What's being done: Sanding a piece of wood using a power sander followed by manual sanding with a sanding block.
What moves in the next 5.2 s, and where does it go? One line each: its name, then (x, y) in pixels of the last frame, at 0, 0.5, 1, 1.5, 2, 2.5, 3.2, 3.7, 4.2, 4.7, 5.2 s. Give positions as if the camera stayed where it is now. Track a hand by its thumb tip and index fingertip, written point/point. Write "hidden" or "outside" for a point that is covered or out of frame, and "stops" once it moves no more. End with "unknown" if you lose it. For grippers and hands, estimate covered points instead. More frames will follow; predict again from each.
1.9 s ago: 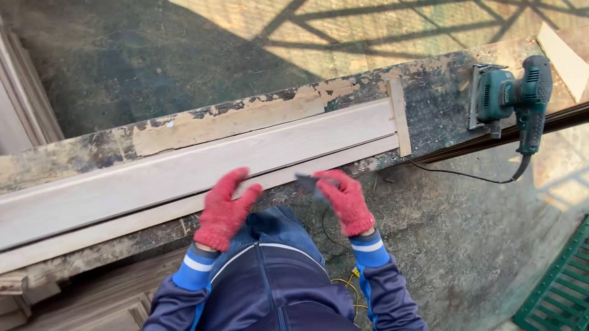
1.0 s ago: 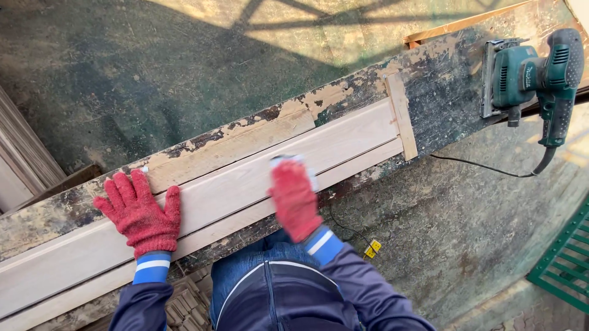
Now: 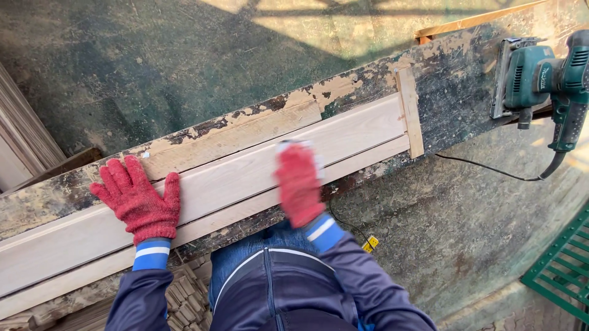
small light-blue folded sandpaper pad: (299, 156) (350, 121) (378, 131) (335, 158) (304, 170) (298, 166) (270, 171) (208, 181) (225, 173) (335, 155) (226, 155)
left hand: (175, 173)/(128, 155) (175, 174)/(130, 156) (174, 174)/(132, 158) (182, 172)/(139, 154) (183, 173)/(142, 155) (181, 172)/(139, 156) (178, 174)/(135, 156) (160, 179)/(128, 167) (171, 175)/(137, 161) (152, 171)/(104, 176) (110, 178)/(86, 208)
right hand: (276, 173)/(278, 153) (337, 138)/(342, 125) (361, 143)/(374, 138) (312, 169)/(329, 150) (283, 185)/(287, 173) (277, 179)/(286, 163) (259, 196)/(251, 179) (200, 214)/(186, 196) (220, 206)/(210, 189) (330, 187)/(323, 168) (240, 186)/(224, 172)

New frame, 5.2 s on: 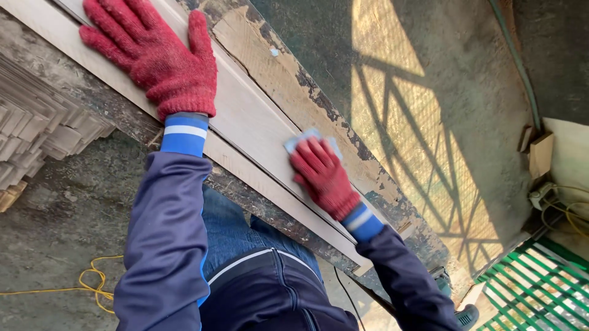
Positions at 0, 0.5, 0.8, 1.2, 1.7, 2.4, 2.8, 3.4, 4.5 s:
small light-blue folded sandpaper pad: (312, 145) (269, 93) (349, 197) (237, 109) (254, 125) (246, 78) (338, 181) (337, 187) (311, 173)
left hand: (200, 11)/outside (207, 8)/outside outside (195, 25)/outside (190, 16)/outside (198, 17)/outside stops
right hand: (289, 177)/(291, 151) (239, 127)/(240, 94) (325, 215)/(328, 194) (213, 140)/(210, 109) (231, 156)/(229, 124) (211, 108)/(218, 74) (312, 189)/(326, 170) (314, 198)/(327, 182) (286, 191)/(295, 168)

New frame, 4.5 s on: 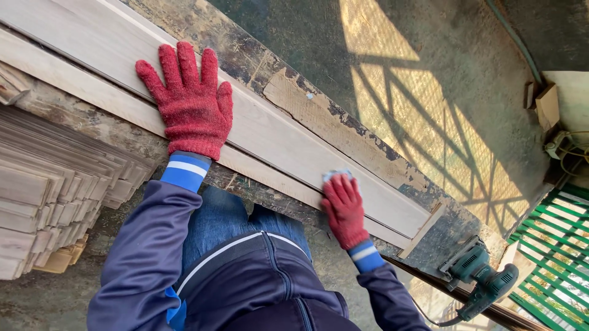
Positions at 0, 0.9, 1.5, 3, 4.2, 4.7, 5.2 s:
small light-blue folded sandpaper pad: (339, 180) (275, 151) (304, 157) (398, 209) (384, 202) (391, 199) (352, 161)
left hand: (228, 84)/(207, 50) (225, 85)/(204, 50) (224, 86)/(202, 52) (271, 97)/(266, 60) (313, 116)/(302, 86) stops
right hand: (321, 201)/(325, 179) (259, 177)/(253, 155) (282, 181)/(285, 158) (379, 214)/(387, 202) (365, 216)/(368, 200) (373, 209)/(376, 194) (332, 175)/(337, 158)

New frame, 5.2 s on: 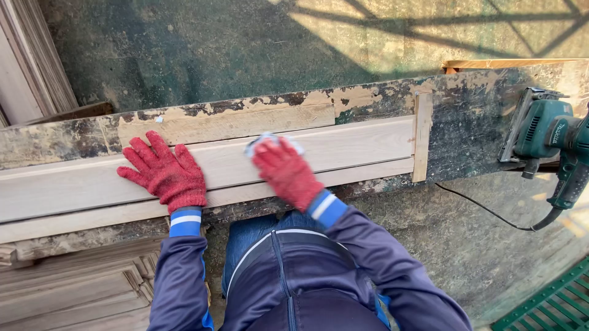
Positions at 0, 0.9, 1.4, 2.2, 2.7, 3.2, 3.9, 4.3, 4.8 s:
small light-blue folded sandpaper pad: (273, 147) (364, 140) (373, 164) (298, 153) (330, 141) (355, 147) (302, 152) (333, 154) (347, 163)
left hand: (183, 144)/(152, 132) (185, 146)/(155, 134) (185, 146)/(155, 131) (247, 131)/(217, 113) stops
right hand: (258, 173)/(252, 156) (342, 151)/(350, 135) (355, 177)/(355, 159) (284, 178)/(276, 163) (317, 168)/(310, 153) (343, 175)/(335, 159) (295, 182)/(284, 168) (328, 184)/(317, 171) (339, 191)/(330, 177)

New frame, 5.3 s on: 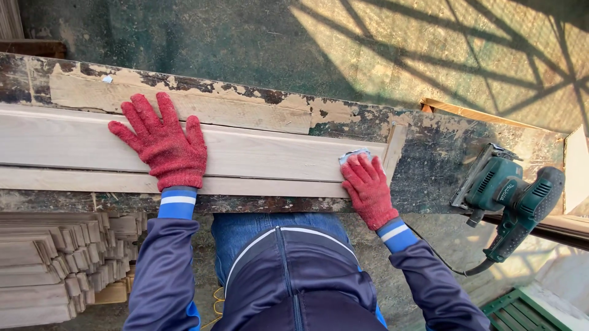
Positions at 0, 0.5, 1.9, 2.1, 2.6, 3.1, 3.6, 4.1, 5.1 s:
small light-blue folded sandpaper pad: (357, 161) (341, 138) (319, 136) (272, 143) (232, 133) (250, 123) (306, 120) (344, 124) (326, 149)
left hand: (195, 117)/(161, 92) (189, 117)/(153, 91) (82, 137)/(38, 101) (81, 136)/(39, 98) (79, 141)/(39, 105) (74, 138)/(36, 107) (75, 142)/(35, 110) stops
right hand: (342, 183)/(341, 165) (322, 153)/(326, 136) (298, 131)/(313, 123) (251, 154)/(252, 135) (207, 154)/(208, 130) (224, 135)/(229, 112) (279, 122)/(296, 103) (325, 121)/(340, 116) (304, 150)/(318, 134)

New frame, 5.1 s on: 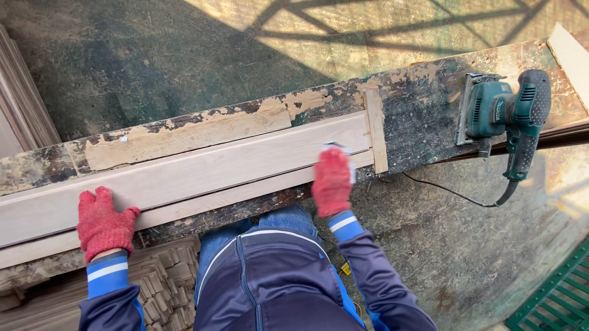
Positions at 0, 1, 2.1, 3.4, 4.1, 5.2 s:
small light-blue folded sandpaper pad: (337, 159) (333, 144) (80, 196) (106, 223) (92, 222) (90, 224)
left hand: (134, 211)/(103, 191) (131, 209)/(104, 193) (113, 223)/(75, 222) (19, 234)/outside (16, 236)/outside (21, 237)/outside
right hand: (318, 166)/(326, 148) (320, 154)/(322, 135) (90, 224)/(71, 215) (121, 246)/(101, 237) (111, 242)/(86, 234) (108, 243)/(85, 236)

